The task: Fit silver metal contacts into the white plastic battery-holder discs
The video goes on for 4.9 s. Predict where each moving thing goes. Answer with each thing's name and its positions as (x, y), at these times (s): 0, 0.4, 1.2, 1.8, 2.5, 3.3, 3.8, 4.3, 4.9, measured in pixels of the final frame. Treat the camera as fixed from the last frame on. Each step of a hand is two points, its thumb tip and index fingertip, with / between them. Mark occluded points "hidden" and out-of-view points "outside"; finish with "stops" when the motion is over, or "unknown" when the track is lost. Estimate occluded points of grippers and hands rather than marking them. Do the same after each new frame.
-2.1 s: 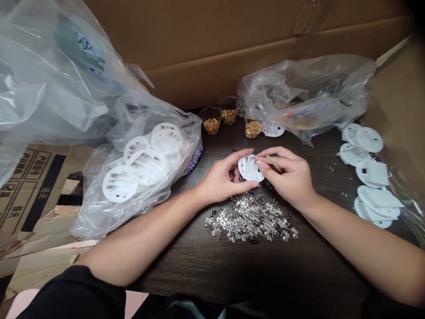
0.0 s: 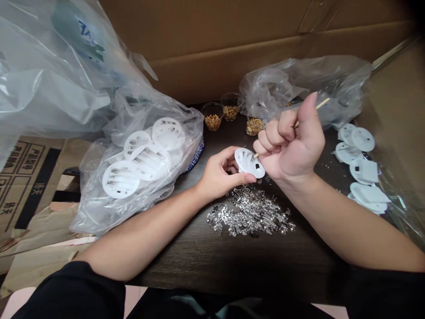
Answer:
white plastic battery-holder disc: (250, 163) (252, 165) (251, 167) (254, 170) (252, 166) (253, 163) (250, 171) (253, 171) (251, 177)
thin wooden stick: (294, 127) (296, 127) (287, 133) (289, 132) (292, 133) (278, 165) (281, 173) (261, 165) (256, 171)
left hand: (259, 183)/(249, 157) (261, 185)/(250, 161) (262, 184)/(250, 164) (263, 190)/(253, 165) (262, 183)/(252, 162) (263, 186)/(256, 153) (255, 174)/(247, 178) (249, 173)/(245, 175) (250, 177)/(249, 177)
right hand: (336, 72)/(295, 139) (343, 74)/(298, 139) (311, 88)/(286, 142) (331, 84)/(292, 140) (348, 88)/(292, 144) (261, 159)/(279, 175) (273, 182)/(265, 170) (266, 176)/(257, 152) (261, 181)/(251, 164)

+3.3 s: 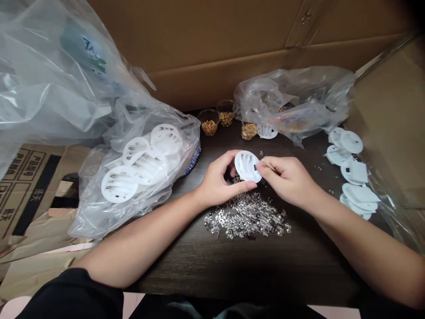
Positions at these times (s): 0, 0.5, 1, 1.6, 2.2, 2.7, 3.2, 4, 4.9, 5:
white plastic battery-holder disc: (248, 167) (244, 175) (246, 174) (245, 180) (246, 179) (250, 180) (246, 179) (254, 171) (254, 149) (236, 137)
thin wooden stick: (272, 167) (274, 175) (255, 168) (251, 174) (252, 173) (263, 177) (266, 162) (276, 150) (281, 135) (263, 121)
left hand: (258, 188)/(251, 157) (250, 177)/(243, 181) (245, 176)/(241, 178) (246, 180)/(245, 179) (247, 180)/(245, 180) (248, 181)/(240, 184) (255, 187)/(243, 181) (260, 198)/(252, 161) (237, 162)/(243, 165) (237, 163)/(240, 165)
right hand: (256, 162)/(272, 178) (266, 184)/(259, 173) (260, 178)/(251, 156) (256, 183)/(246, 167) (258, 183)/(249, 161) (257, 182)/(254, 177) (257, 169)/(256, 173) (259, 158)/(257, 166) (263, 136)/(262, 145) (245, 126)/(246, 135)

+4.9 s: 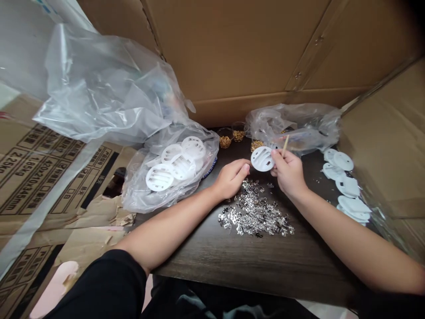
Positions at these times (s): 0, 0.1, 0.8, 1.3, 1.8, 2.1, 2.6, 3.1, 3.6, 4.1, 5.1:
white plastic battery-holder disc: (263, 159) (249, 148) (193, 141) stops
white plastic battery-holder disc: (333, 172) (333, 172) (333, 172) (333, 172) (297, 168) (272, 165) (263, 168) (262, 165) (263, 163) (262, 161) (251, 159)
thin wooden stick: (284, 148) (270, 137) (288, 126) (329, 159) (329, 162) (298, 171) (283, 175) (287, 173) (287, 168) (280, 172) (269, 178)
left hand: (250, 166)/(254, 170) (250, 167)/(251, 170) (249, 175)/(242, 183) (244, 164)/(239, 174) (243, 163)/(238, 172) (248, 164)/(247, 160) (256, 175)/(260, 165) (261, 181)/(257, 158) (258, 175)/(252, 151) (258, 172)/(253, 156) (248, 162)/(248, 160)
right hand: (271, 148)/(269, 156) (257, 140)/(257, 147) (288, 120)/(282, 135) (323, 162)/(334, 162) (327, 167)/(331, 175) (285, 164)/(282, 168) (269, 173)/(264, 167) (269, 169)/(264, 153) (273, 165)/(269, 159) (261, 174)/(266, 156) (259, 180)/(258, 182)

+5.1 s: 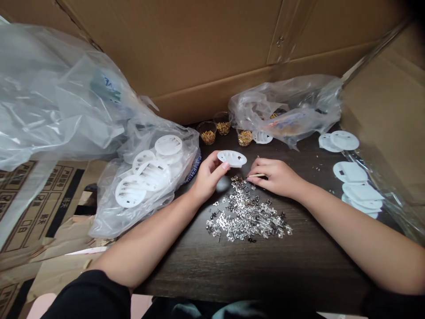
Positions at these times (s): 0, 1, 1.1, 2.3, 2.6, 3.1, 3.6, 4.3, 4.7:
white plastic battery-holder disc: (232, 159) (250, 178) stops
thin wooden stick: (260, 175) (277, 174) (277, 173) (274, 171) (274, 169) (275, 171) stops
left hand: (229, 163)/(232, 158) (251, 195)/(249, 174) (252, 196)/(249, 174) (251, 193)/(248, 172) (253, 192)/(248, 171) stops
right hand: (248, 178)/(248, 180) (254, 170)/(251, 169) (253, 170)/(250, 169) (252, 170)/(248, 168) (251, 170)/(250, 166) (253, 168)/(252, 165) stops

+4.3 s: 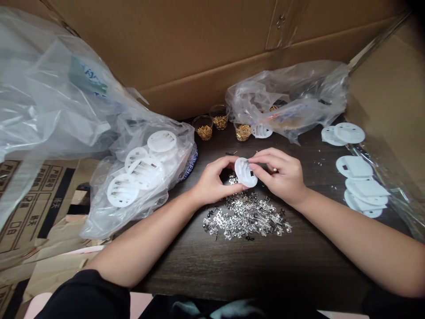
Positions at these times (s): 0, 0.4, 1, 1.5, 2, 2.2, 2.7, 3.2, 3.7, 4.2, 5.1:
white plastic battery-holder disc: (246, 172) (246, 173) (246, 173) (245, 172) (245, 172) (245, 173) (245, 172) (239, 168) stops
thin wooden stick: (274, 169) (274, 171) (278, 173) (282, 170) (280, 171) (278, 171) (273, 170) (264, 176) (293, 124) (275, 139) (277, 141)
left hand: (249, 189)/(245, 164) (249, 189)/(246, 165) (248, 191)/(246, 165) (247, 190)/(245, 164) (248, 190)/(246, 165) (248, 191)/(247, 166) (247, 190)/(246, 165) (243, 183)/(241, 163) stops
right hand: (252, 166)/(248, 163) (252, 167)/(248, 164) (253, 166)/(249, 164) (252, 165)/(249, 163) (253, 166)/(249, 163) (252, 168)/(248, 165) (250, 169)/(246, 164) (249, 172)/(238, 167) (308, 88)/(284, 148) (278, 110)/(271, 152) (271, 117)/(269, 155)

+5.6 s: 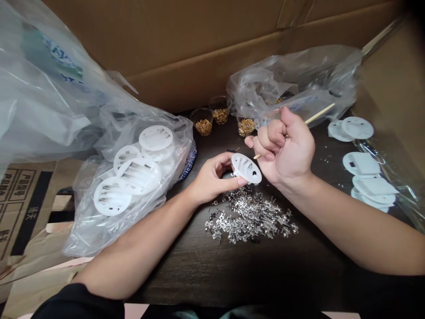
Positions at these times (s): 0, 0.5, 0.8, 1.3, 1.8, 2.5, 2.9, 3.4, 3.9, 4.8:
white plastic battery-holder disc: (246, 168) (247, 169) (247, 168) (247, 169) (246, 169) (246, 169) (247, 169) (247, 172) (249, 170) (247, 185)
thin wooden stick: (294, 131) (284, 133) (286, 134) (286, 136) (285, 138) (284, 139) (290, 140) (288, 144) (324, 99) (293, 202)
left hand: (250, 185)/(246, 164) (250, 186)/(246, 167) (250, 186)/(246, 166) (250, 185)/(245, 167) (250, 184)/(245, 168) (249, 184)/(247, 167) (250, 184)/(246, 168) (251, 186)/(246, 171) (249, 193)/(248, 160) (245, 184)/(248, 183)
right hand: (295, 96)/(284, 147) (297, 98)/(275, 150) (294, 101)/(279, 151) (287, 104)/(277, 151) (274, 113)/(274, 155) (276, 111)/(278, 155) (297, 106)/(279, 156) (271, 124)/(273, 163) (297, 75)/(290, 124) (272, 208)/(269, 181)

